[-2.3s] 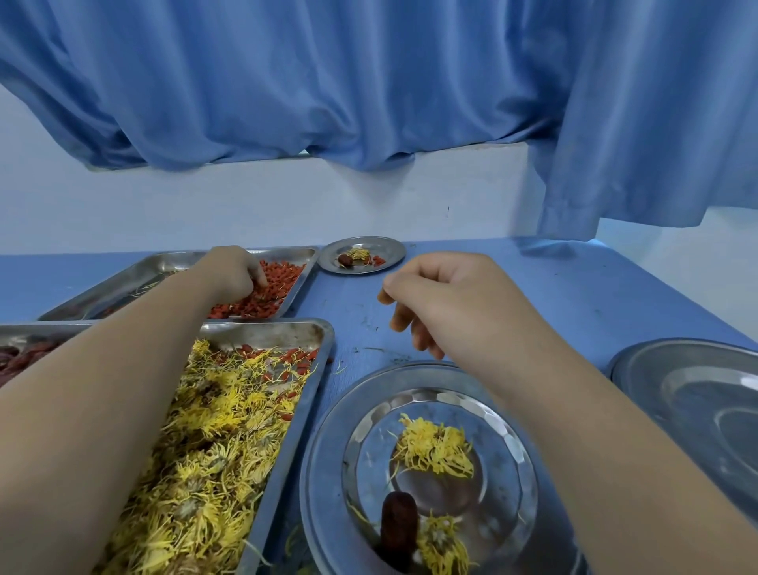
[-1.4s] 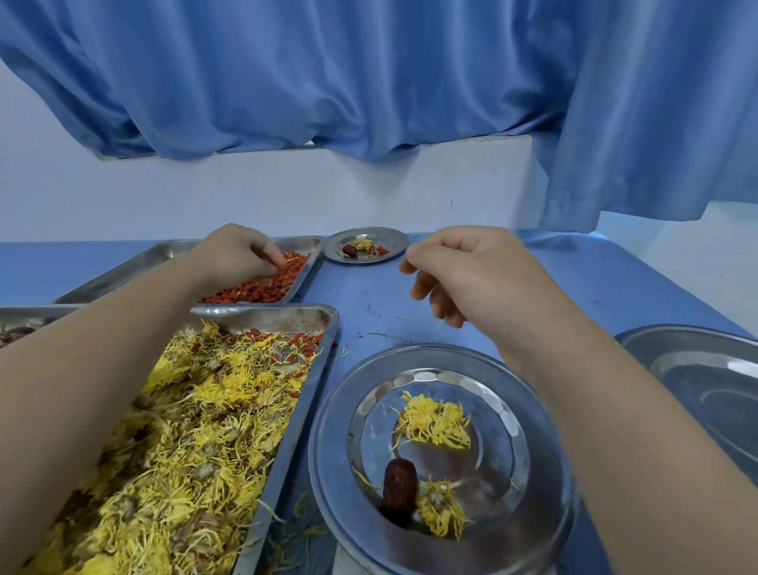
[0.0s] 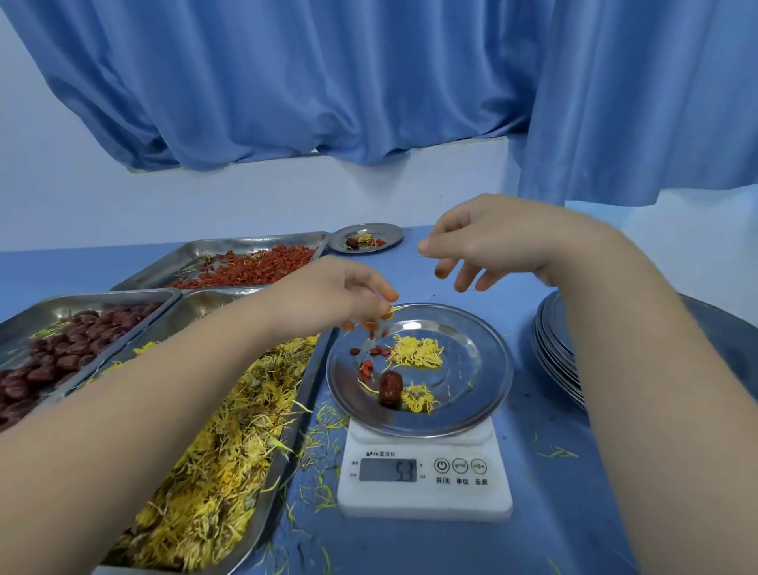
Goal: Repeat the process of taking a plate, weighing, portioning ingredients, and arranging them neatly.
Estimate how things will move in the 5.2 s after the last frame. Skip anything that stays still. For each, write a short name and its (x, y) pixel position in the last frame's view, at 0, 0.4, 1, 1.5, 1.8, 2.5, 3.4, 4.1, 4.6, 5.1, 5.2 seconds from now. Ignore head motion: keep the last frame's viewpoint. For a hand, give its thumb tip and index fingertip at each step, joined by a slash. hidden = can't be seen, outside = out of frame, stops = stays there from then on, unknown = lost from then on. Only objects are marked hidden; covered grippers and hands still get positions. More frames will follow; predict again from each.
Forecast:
round steel plate: (419, 369) (419, 369) (419, 369) (419, 369) (416, 366) (418, 313) (373, 264) (344, 271) (357, 272) stops
pinch of red goji berries: (373, 344) (373, 359) (373, 359) (373, 359) (373, 359) (374, 311) (351, 269) (326, 271) (336, 271) stops
left hand: (388, 305)/(399, 301) (380, 330)/(398, 310) (378, 313)/(391, 301) (337, 305)/(360, 296) (300, 293)/(331, 295) (246, 281)/(291, 283) (204, 289)/(255, 273) (215, 285)/(264, 274) (297, 293)/(325, 295) (307, 300)/(342, 301) (307, 301)/(342, 302)
right hand: (415, 243)/(425, 257) (476, 317)/(479, 338) (501, 368)/(493, 376) (492, 375)/(508, 384) (490, 378)/(499, 381) (489, 331)/(499, 323) (394, 267)/(397, 260) (357, 278)/(358, 283) (481, 305)/(472, 299) (606, 390)/(597, 356) (611, 395)/(598, 365)

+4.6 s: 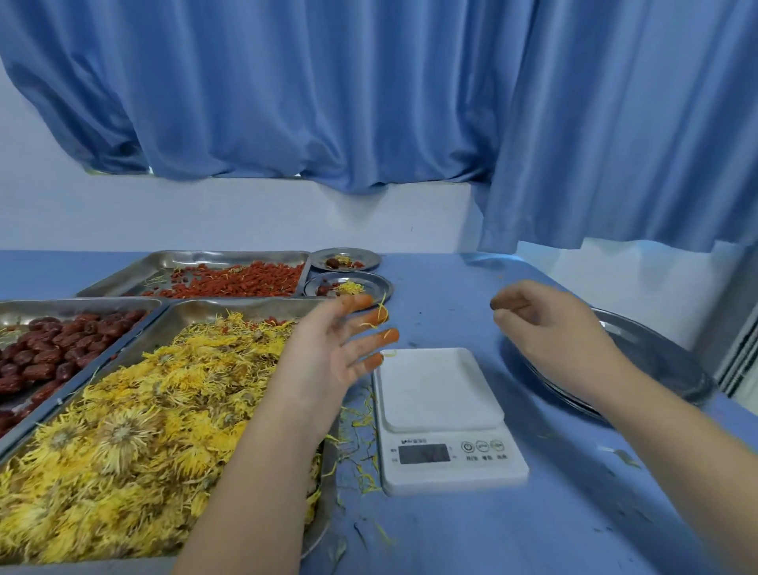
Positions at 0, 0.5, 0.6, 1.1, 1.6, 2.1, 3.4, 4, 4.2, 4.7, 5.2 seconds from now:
round steel plate: (634, 353) (634, 353) (634, 353) (634, 353) (596, 340) (564, 323) (446, 369) stops
left hand: (352, 296)/(376, 299) (363, 302)/(388, 306) (363, 303)/(388, 306) (361, 305)/(381, 306) (368, 309)/(384, 309) (359, 309)/(378, 309) (357, 320)/(374, 322) (365, 329)/(376, 331) (373, 330)/(378, 335) (366, 325)/(379, 335) (260, 321)/(268, 327)
right hand: (497, 313)/(489, 308) (585, 382)/(575, 356) (589, 385)/(576, 364) (594, 373)/(588, 366) (594, 380)/(581, 360) (604, 357)/(605, 361) (500, 471)/(505, 451) (502, 487)/(504, 456) (505, 482)/(504, 458) (532, 409)/(523, 417) (477, 401)/(470, 403)

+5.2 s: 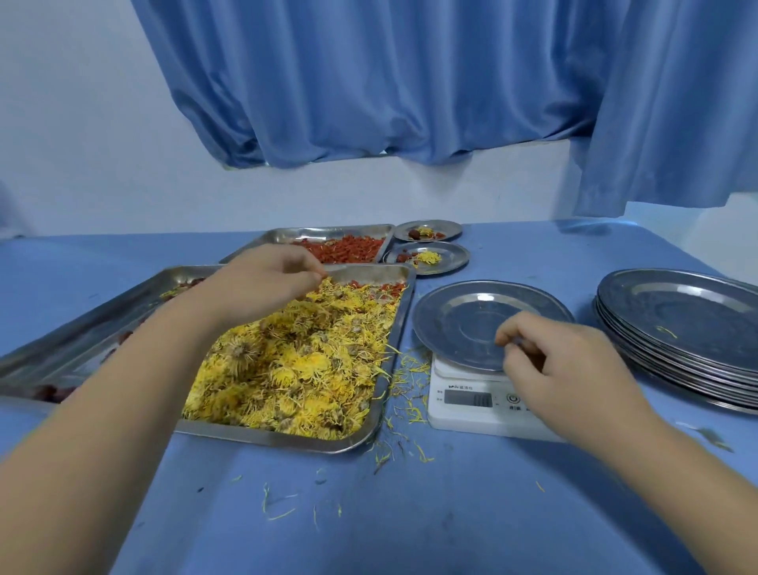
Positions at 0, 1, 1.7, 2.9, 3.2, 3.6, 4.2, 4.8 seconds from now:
dried yellow chrysanthemum flower: hidden hidden (302, 308) (470, 292) (469, 319) stops
left hand: (325, 273)/(331, 279) (307, 302)/(314, 284) (304, 310)/(306, 305) (468, 287)/(476, 287) (477, 290)/(484, 294) (448, 269)/(458, 278) (260, 268)/(268, 278) (188, 322)/(214, 311)
right hand: (512, 351)/(502, 351) (502, 386)/(489, 394) (504, 385)/(491, 392) (531, 355)/(519, 357) (531, 355)/(519, 358) (526, 361)/(512, 366) (426, 344)/(409, 345) (389, 362)/(376, 361)

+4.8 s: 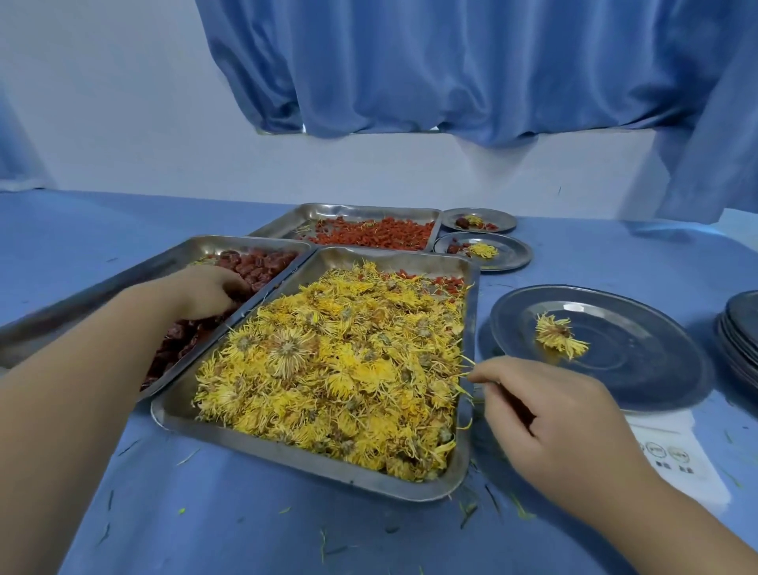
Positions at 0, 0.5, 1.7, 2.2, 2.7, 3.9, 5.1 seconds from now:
dried red date: hidden (243, 289) (561, 349) stops
pinch of red goji berries: hidden hidden hidden hidden hidden (416, 230) (606, 291)
left hand: (222, 301)/(248, 291) (239, 303)/(244, 295) (516, 259)/(522, 258) (407, 192)/(394, 206) (409, 243)/(417, 240) (401, 230)/(421, 233) (605, 283)/(634, 279)
right hand: (488, 387)/(466, 382) (493, 390)/(475, 387) (645, 313)/(633, 309) (555, 227)/(551, 220) (552, 232)/(548, 226) (560, 231)/(558, 245) (662, 153)/(649, 172)

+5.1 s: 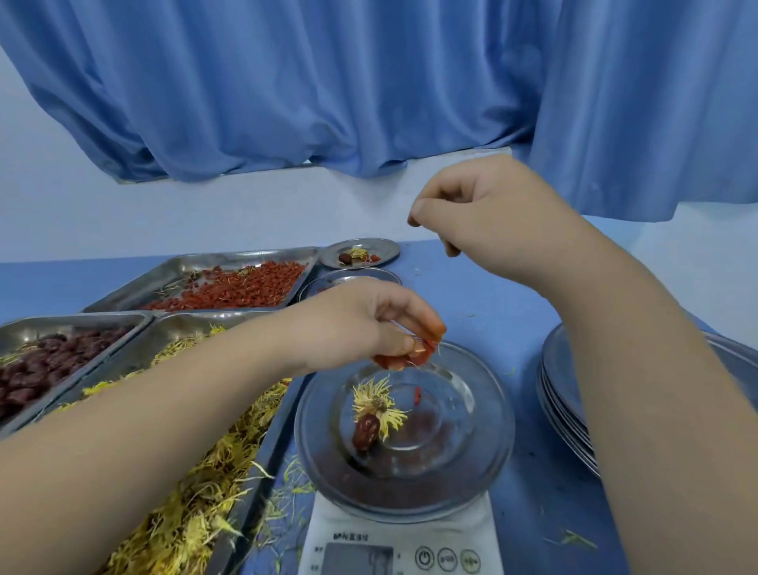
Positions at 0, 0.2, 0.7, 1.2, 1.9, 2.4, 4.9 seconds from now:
round steel plate: (405, 424) (405, 424) (405, 424) (405, 424) (405, 424) (407, 419) (422, 249)
dried yellow chrysanthemum flower: (378, 405) (378, 405) (378, 405) (378, 405) (378, 405) (386, 398) (419, 247)
dried red date: (366, 432) (366, 432) (366, 432) (366, 432) (366, 432) (378, 419) (420, 254)
pinch of red goji berries: (409, 354) (406, 375) (409, 404) (409, 404) (409, 404) (414, 399) (431, 252)
left hand: (410, 343)/(435, 337) (401, 347)/(431, 340) (417, 335)/(433, 326) (396, 355)/(415, 332) (402, 344)/(422, 343) (358, 318)/(377, 311) (252, 286)/(284, 276)
right hand: (418, 204)/(413, 225) (422, 223)/(426, 244) (432, 270)/(445, 286) (426, 287)/(438, 299) (415, 349)/(434, 354) (489, 436)/(512, 447) (431, 247)/(435, 244)

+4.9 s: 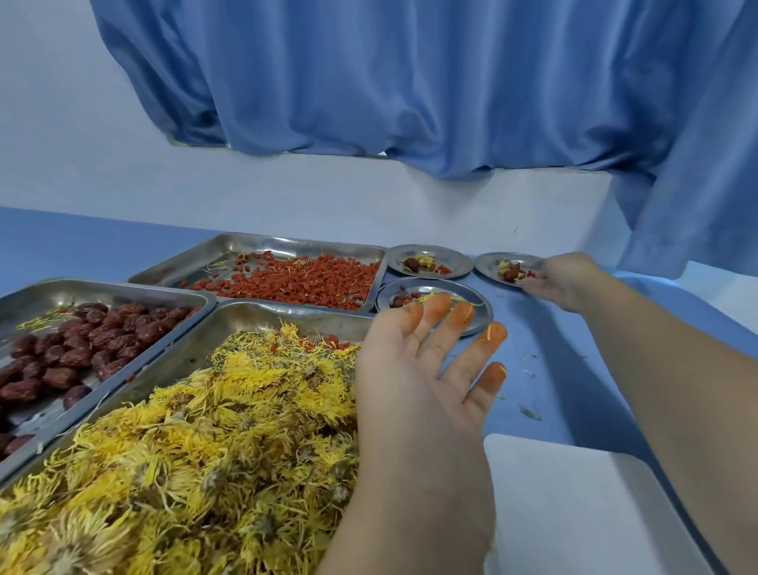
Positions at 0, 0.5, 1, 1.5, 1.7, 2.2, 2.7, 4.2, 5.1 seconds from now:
round steel plate: (513, 269) (528, 274) stops
round steel plate: outside outside outside outside outside outside (631, 514) (635, 520) (635, 520)
left hand: (418, 297)/(462, 289) (539, 336)/(573, 343) (615, 381)/(646, 401) (597, 379)/(636, 399) (594, 380)/(629, 398) (534, 338)/(553, 343) (519, 332)/(542, 332) (541, 351)/(551, 340) (528, 347)/(555, 337)
right hand: (537, 270)/(536, 267) (691, 324)/(654, 298) outside outside outside outside outside outside outside

